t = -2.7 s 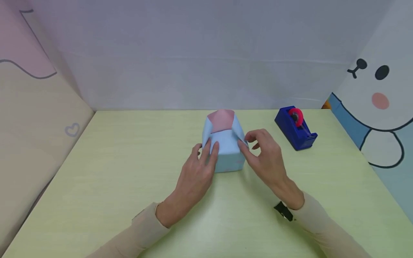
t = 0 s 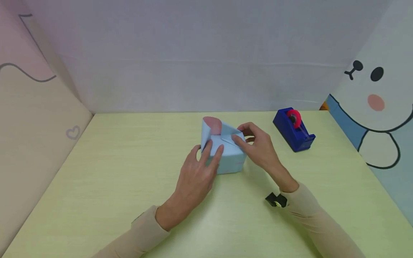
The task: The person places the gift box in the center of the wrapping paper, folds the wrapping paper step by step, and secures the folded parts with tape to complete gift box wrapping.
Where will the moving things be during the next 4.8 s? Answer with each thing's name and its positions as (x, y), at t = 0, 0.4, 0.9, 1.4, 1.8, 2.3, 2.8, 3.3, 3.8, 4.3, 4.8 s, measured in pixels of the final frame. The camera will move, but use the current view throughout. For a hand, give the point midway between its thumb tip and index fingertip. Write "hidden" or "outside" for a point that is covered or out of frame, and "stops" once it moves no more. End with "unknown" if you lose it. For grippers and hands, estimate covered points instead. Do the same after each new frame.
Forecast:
left hand: (218, 157) (217, 156) (209, 151) (204, 140) (208, 142) (211, 144) (213, 145) (216, 145) (217, 141) (221, 144) (221, 145)

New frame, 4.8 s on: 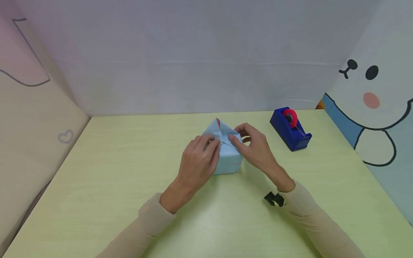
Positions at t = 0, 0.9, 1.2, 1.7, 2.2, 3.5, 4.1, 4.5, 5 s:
left hand: (218, 145) (218, 149) (211, 146) (204, 137) (207, 137) (208, 140) (211, 142) (213, 151) (214, 151)
right hand: (231, 135) (230, 136) (231, 136) (230, 136) (228, 136) (228, 140) (224, 150) stops

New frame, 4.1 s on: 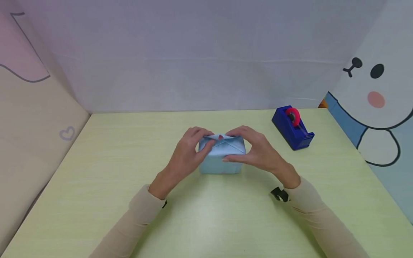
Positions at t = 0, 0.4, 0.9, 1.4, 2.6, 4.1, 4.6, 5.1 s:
left hand: (212, 141) (215, 150) (216, 150) (216, 151) (217, 155) stops
right hand: (225, 149) (225, 149) (226, 150) (226, 151) (224, 155) (242, 150) (254, 139) (261, 136)

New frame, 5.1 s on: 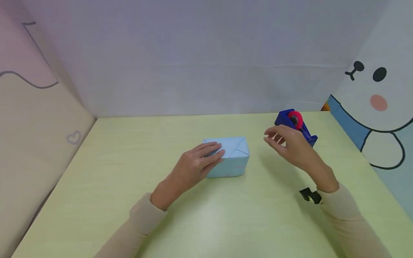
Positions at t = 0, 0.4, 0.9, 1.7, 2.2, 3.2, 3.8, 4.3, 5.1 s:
small piece of clear tape: hidden hidden hidden hidden hidden (309, 135) (311, 138) (311, 140) (311, 143)
right hand: (264, 139) (272, 140) (282, 139) (302, 136) (308, 135) (311, 136) (314, 139) (312, 139) (311, 142)

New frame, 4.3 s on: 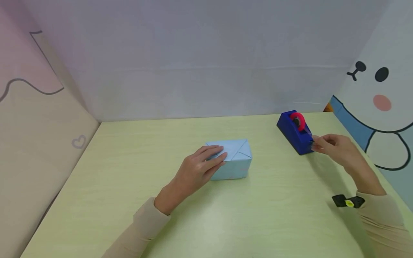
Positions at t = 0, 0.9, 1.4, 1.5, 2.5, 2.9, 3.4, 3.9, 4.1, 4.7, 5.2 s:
small piece of clear tape: (313, 141) (313, 145) (313, 144) (314, 145) (313, 145) (313, 145) (311, 146) (305, 144) (302, 145) (293, 148) (287, 151)
right hand: (314, 140) (313, 144) (313, 144) (313, 144) (313, 143) (313, 144) (310, 144) (304, 144) (302, 145) (291, 151) (288, 153)

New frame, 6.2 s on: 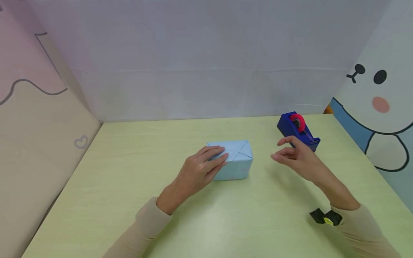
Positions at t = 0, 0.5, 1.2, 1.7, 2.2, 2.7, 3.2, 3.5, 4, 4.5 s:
small piece of clear tape: (272, 156) (263, 153) (254, 154) (243, 157) (233, 160) (227, 161) stops
right hand: (275, 150) (267, 149) (258, 151) (249, 156) (238, 160) (233, 162) (231, 163) stops

